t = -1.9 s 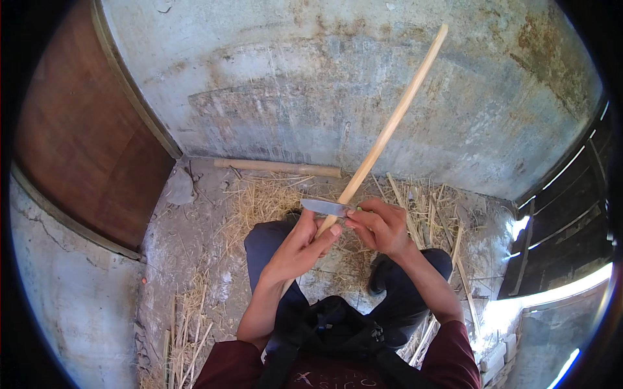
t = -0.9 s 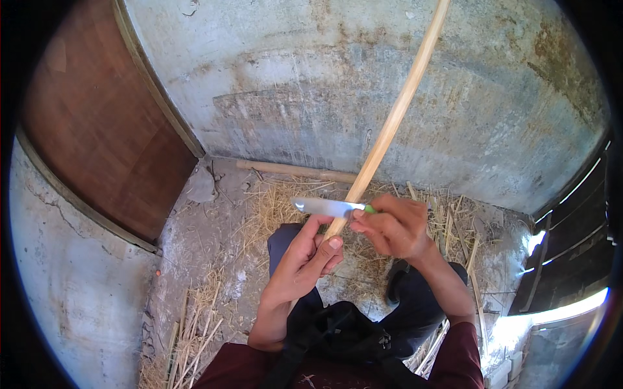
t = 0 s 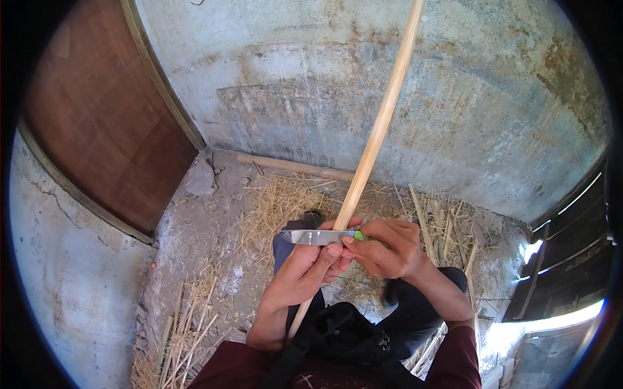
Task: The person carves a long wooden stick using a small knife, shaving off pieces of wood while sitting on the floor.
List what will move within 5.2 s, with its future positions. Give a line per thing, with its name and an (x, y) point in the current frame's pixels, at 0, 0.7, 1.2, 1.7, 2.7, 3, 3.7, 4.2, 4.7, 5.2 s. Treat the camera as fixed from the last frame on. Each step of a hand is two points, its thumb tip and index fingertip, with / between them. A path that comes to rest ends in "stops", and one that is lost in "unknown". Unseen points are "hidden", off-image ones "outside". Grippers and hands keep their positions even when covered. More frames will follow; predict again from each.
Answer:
long wooden stick: (368, 160) (386, 143) (395, 141) (407, 145) (408, 146) (406, 152) (404, 146) (408, 142) (393, 143) (396, 149)
small green-handled knife: (334, 237) (337, 233) (337, 237) (340, 235) (340, 232) (343, 228) (344, 223) (348, 218) (377, 184) (391, 168)
left hand: (340, 244)/(353, 222) (338, 246)/(349, 235) (342, 242)/(356, 231) (339, 239)/(346, 246) (342, 238)/(342, 241) (343, 233)/(342, 234) (341, 230)/(341, 239) (344, 230)/(345, 230) (336, 234)/(340, 235) (335, 246)/(339, 243)
right hand: (350, 247)/(347, 241) (350, 244)/(354, 237) (351, 246)/(353, 242) (353, 246)/(355, 242) (348, 246)/(355, 237) (352, 243)/(355, 233) (354, 238)/(356, 229) (358, 232)/(365, 226) (388, 197)/(397, 198) (403, 183)/(413, 186)

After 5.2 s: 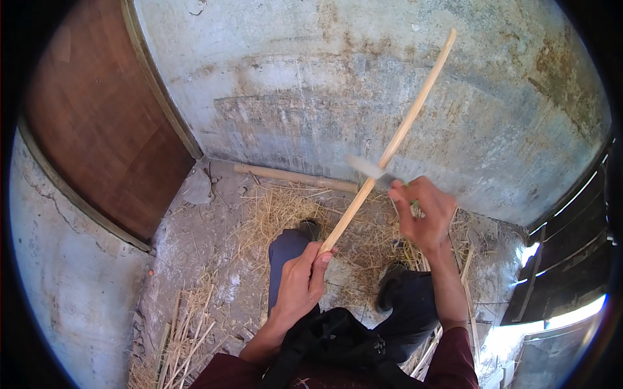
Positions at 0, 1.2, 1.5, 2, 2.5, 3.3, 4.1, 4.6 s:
long wooden stick: (386, 158) (374, 146) (376, 146) (374, 147) (399, 155) (393, 154) (370, 143) (369, 147)
small green-handled knife: (382, 176) (328, 241) (330, 241) (359, 200) (354, 223) (370, 202) (353, 215) (328, 248)
left hand: (328, 251)/(332, 249) (326, 248)/(330, 253) (328, 249)/(330, 254) (326, 253)/(332, 249) (331, 265)/(336, 255) (319, 270)/(324, 263) (325, 264)/(322, 253) (327, 260)/(332, 250)
right hand: (393, 190)/(402, 193) (336, 252)/(346, 246) (337, 251)/(346, 245) (366, 216)/(379, 214) (361, 234)/(374, 230) (383, 204)/(396, 208) (358, 229)/(372, 220) (337, 260)/(342, 248)

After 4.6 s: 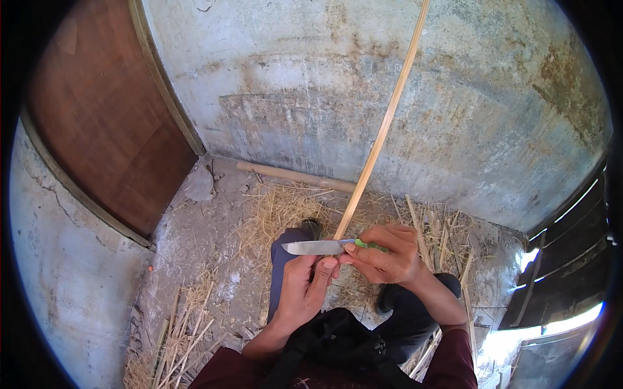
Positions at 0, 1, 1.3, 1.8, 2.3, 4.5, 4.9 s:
long wooden stick: (377, 149) (394, 151) (393, 150) (390, 150) (393, 153) (423, 162) (417, 160)
small green-handled knife: (335, 248) (336, 250) (337, 249) (363, 222) (358, 229) (374, 225) (391, 202)
left hand: (333, 260)/(338, 249) (331, 254)/(336, 255) (331, 254)/(334, 258) (326, 261)/(329, 250) (330, 265)/(336, 255) (332, 277)/(330, 264) (328, 278)/(325, 265)
right hand: (343, 260)/(349, 248) (343, 260)/(352, 251) (343, 259)/(352, 251) (368, 231)/(385, 230) (361, 240)/(377, 235) (374, 234)/(395, 233) (391, 213)/(414, 216)

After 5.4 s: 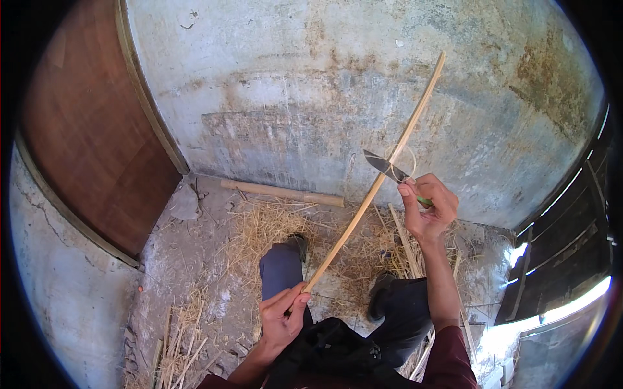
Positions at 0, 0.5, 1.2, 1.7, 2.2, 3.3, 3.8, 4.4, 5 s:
long wooden stick: (379, 181) (357, 188) (350, 202) (287, 191) (342, 170) (360, 169) (370, 168) (376, 167) (386, 168)
small green-handled knife: (397, 174) (392, 147) (436, 97) (422, 145) (327, 251) (315, 275) (317, 274) (319, 272) (325, 274)
left hand: (307, 294)/(304, 283) (296, 295)/(294, 285) (287, 301)/(289, 294) (268, 283)/(271, 282) (303, 276)/(312, 277) (314, 280)/(323, 278) (317, 278)/(321, 284) (320, 276)/(324, 287) (326, 282)/(331, 284)
right hand: (401, 181)/(413, 190) (398, 153)/(408, 162) (435, 102)/(440, 114) (419, 153)/(427, 155) (335, 266)/(343, 252) (323, 290)/(324, 276) (325, 287)/(326, 277) (327, 283)/(328, 275) (332, 284)/(336, 278)

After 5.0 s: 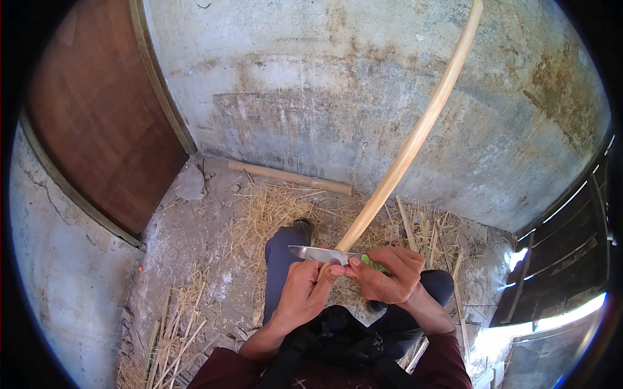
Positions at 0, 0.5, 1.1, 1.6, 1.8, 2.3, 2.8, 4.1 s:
long wooden stick: (407, 156) (418, 154) (404, 161) (403, 161) (405, 160) (407, 159) (402, 170) (403, 183)
small green-handled knife: (341, 258) (353, 252) (350, 253) (337, 267) (337, 268) (342, 262) (356, 243) (411, 196)
left hand: (341, 266)/(344, 269) (341, 268)/(336, 276) (338, 272)/(335, 274) (337, 272)/(346, 279) (336, 271)/(348, 278) (341, 269)/(343, 269) (338, 275)/(334, 281) (327, 284)/(322, 296)
right hand: (346, 268)/(352, 261) (375, 249)/(378, 253) (355, 264)/(365, 259) (342, 278)/(348, 271) (342, 278)/(348, 271) (349, 268)/(359, 265) (360, 255)/(371, 249) (410, 207)/(420, 211)

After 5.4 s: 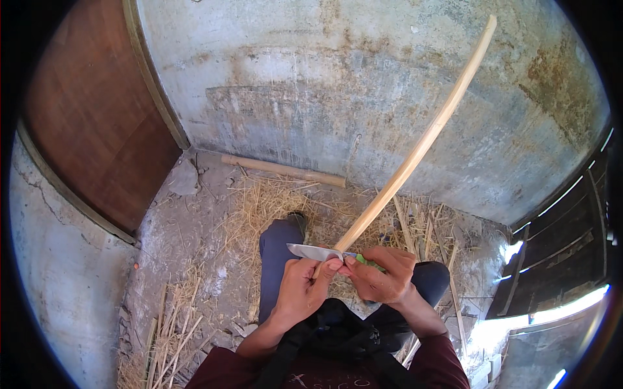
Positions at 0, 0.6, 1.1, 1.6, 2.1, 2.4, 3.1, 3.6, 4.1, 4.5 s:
long wooden stick: (413, 162) (414, 161) (421, 165) (423, 169) (421, 168) (422, 170) (384, 165) (401, 165) (406, 169) (409, 170)
small green-handled knife: (337, 256) (341, 256) (347, 257) (347, 258) (347, 258) (348, 258) (385, 216) (361, 234) (346, 255) (382, 225)
left hand: (338, 260)/(342, 265) (338, 262)/(337, 267) (343, 266)/(341, 268) (343, 266)/(338, 274) (341, 265)/(336, 273) (340, 266)/(334, 272) (331, 266)/(323, 272) (339, 265)/(340, 261) (338, 269)/(336, 258) (337, 274)/(334, 268)
right hand: (342, 268)/(349, 261) (343, 267)/(354, 261) (350, 267)/(360, 263) (350, 268)/(361, 265) (350, 266)/(361, 265) (359, 259)/(369, 261) (389, 233)/(401, 227) (361, 249)/(374, 241) (347, 268)/(359, 260) (378, 238)/(393, 236)

